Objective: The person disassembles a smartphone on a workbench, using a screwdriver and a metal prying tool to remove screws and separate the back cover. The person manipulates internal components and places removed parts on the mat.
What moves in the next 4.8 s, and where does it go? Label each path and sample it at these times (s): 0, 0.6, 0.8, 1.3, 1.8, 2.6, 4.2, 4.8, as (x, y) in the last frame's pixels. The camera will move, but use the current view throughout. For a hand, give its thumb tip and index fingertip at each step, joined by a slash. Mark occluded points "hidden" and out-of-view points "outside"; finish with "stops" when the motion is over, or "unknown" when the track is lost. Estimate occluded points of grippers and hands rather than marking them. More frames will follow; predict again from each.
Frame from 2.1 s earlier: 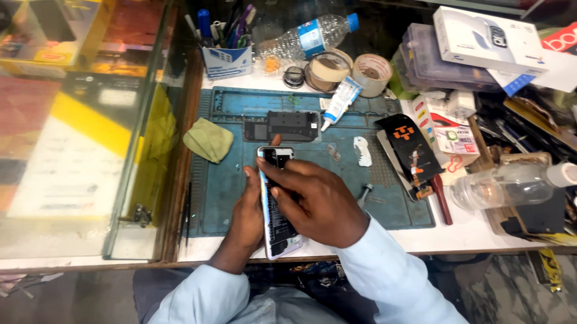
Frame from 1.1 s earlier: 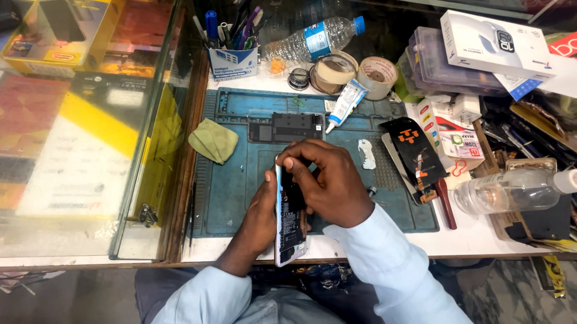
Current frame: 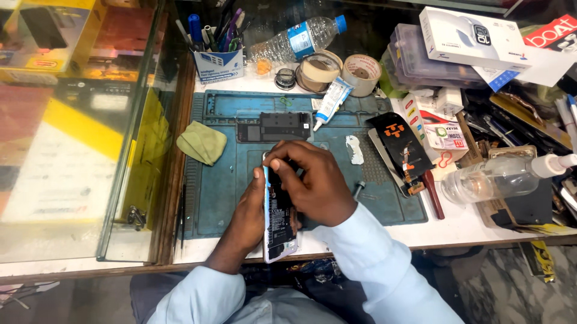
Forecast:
opened smartphone: (279, 210) (278, 213) (279, 210) (281, 200) (282, 187) (293, 193) (290, 192) (295, 195)
small silver screwdriver: (357, 191) (357, 191) (357, 191) (357, 191) (368, 184) (372, 181) stops
left hand: (254, 168)/(290, 180) (255, 164)/(285, 148) (214, 159)/(292, 172) (249, 183)/(252, 163) (258, 180)/(250, 160) (281, 221)/(251, 166) (289, 217)/(252, 169) (290, 225)/(264, 175)
right hand: (277, 165)/(271, 163) (297, 173)/(286, 160) (321, 179)/(313, 171) (315, 218)/(314, 191) (360, 208)/(360, 192) (358, 177)/(359, 168) unknown

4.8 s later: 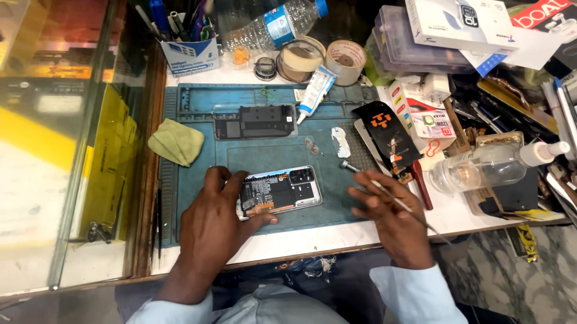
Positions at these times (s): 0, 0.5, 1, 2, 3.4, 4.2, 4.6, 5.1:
opened smartphone: (279, 192) (267, 181) (265, 182) (268, 178) stops
thin metal prying tool: (404, 206) (358, 213) (346, 229) (347, 232) (355, 222) (349, 221) (346, 216) (341, 214)
left hand: (275, 223)/(245, 172) (238, 190)/(235, 145) (286, 207)/(235, 145) (293, 211)/(240, 139) stops
right hand: (373, 197)/(369, 172) (326, 194)/(326, 183) (315, 209)/(314, 201) (317, 214)/(316, 205) (323, 212)/(320, 204) (314, 208)/(311, 200) (310, 203)/(306, 196) (308, 201)/(304, 195)

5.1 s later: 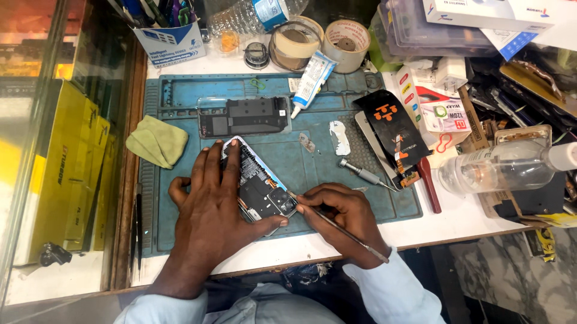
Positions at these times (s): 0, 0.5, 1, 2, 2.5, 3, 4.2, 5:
thin metal prying tool: (339, 228) (352, 222) (321, 211) (336, 196) (347, 219) (361, 239) (350, 236) (353, 235)
left hand: (286, 224)/(231, 142) (288, 223)/(228, 142) (285, 224)/(227, 141) (282, 229)/(217, 138) (278, 231)/(210, 136) (276, 231)/(216, 136) (279, 234)/(222, 139) (280, 234)/(222, 140)
right hand: (302, 212)/(298, 205) (312, 197)/(309, 185) (293, 196)/(297, 191) (303, 173)/(299, 164) (313, 201)/(307, 186) (328, 224)/(320, 210) (311, 218)/(312, 210) (312, 217)/(312, 210)

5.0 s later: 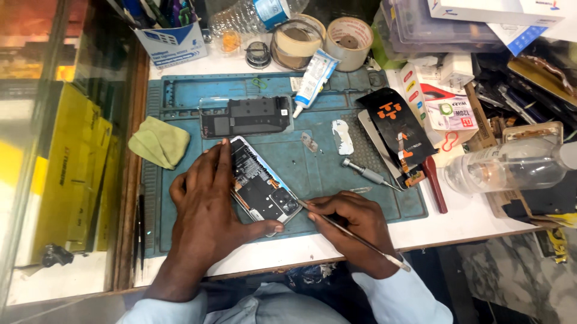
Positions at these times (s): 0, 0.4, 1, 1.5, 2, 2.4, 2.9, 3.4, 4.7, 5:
thin metal prying tool: (353, 236) (347, 237) (348, 231) (338, 231) (326, 209) (316, 207) (319, 196) (339, 185) (348, 230) (346, 228)
right hand: (312, 218)/(312, 211) (307, 217)/(308, 209) (307, 213)/(306, 207) (302, 210)/(300, 201) (293, 196)/(291, 187) (290, 191)/(292, 183) (293, 177)/(298, 171) (307, 163)/(315, 157) (312, 216)/(307, 206) (308, 212)/(305, 203)

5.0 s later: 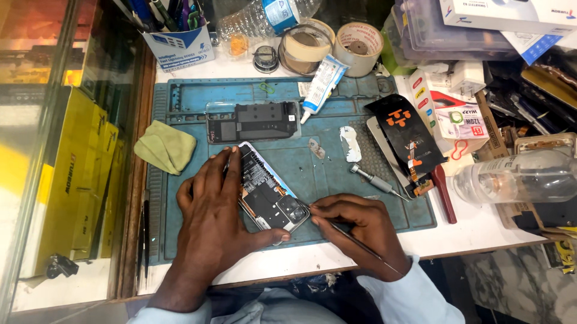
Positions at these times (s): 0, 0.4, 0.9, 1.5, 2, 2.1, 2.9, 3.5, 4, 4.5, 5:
thin metal prying tool: (355, 240) (352, 240) (356, 246) (349, 244) (343, 239) (343, 240) (348, 228) (349, 233) (346, 231) (341, 221) (350, 223)
left hand: (288, 245)/(231, 148) (287, 244)/(233, 147) (287, 245)/(231, 147) (287, 246)/(234, 148) (288, 247)/(232, 148) (287, 247)/(233, 149) (287, 244)/(231, 148) (288, 245)/(232, 148) (288, 244)/(234, 149) (288, 247)/(233, 149) (291, 233)/(233, 147)
right hand: (316, 223)/(314, 214) (314, 222)/(311, 212) (318, 225)/(317, 218) (313, 222)/(315, 215) (309, 220)/(311, 214) (308, 220)/(309, 214) (315, 213)/(309, 200) (313, 216)/(307, 208) (310, 214)/(306, 206) (308, 208)/(304, 198) (312, 210)/(306, 199)

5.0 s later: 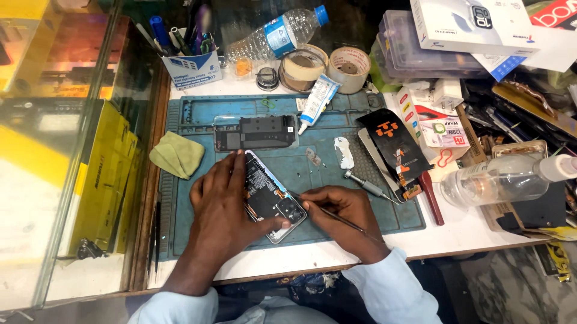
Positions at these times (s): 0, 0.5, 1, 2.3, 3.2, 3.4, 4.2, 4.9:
thin metal prying tool: (341, 220) (337, 218) (333, 216) (307, 190) (295, 181) (296, 175) (307, 174) (313, 180)
left hand: (287, 229)/(236, 152) (287, 232)/(236, 150) (285, 232)/(237, 150) (283, 231)/(236, 150) (282, 233)/(231, 151) (282, 234)/(231, 151) (245, 153)/(245, 151) (238, 147)/(238, 146)
right hand: (306, 208)/(301, 198) (303, 207)/(298, 200) (297, 201)/(296, 201) (274, 177)/(272, 175) (264, 168)/(261, 161) (264, 166)/(262, 160) (273, 160)/(270, 157) (275, 158)/(273, 152)

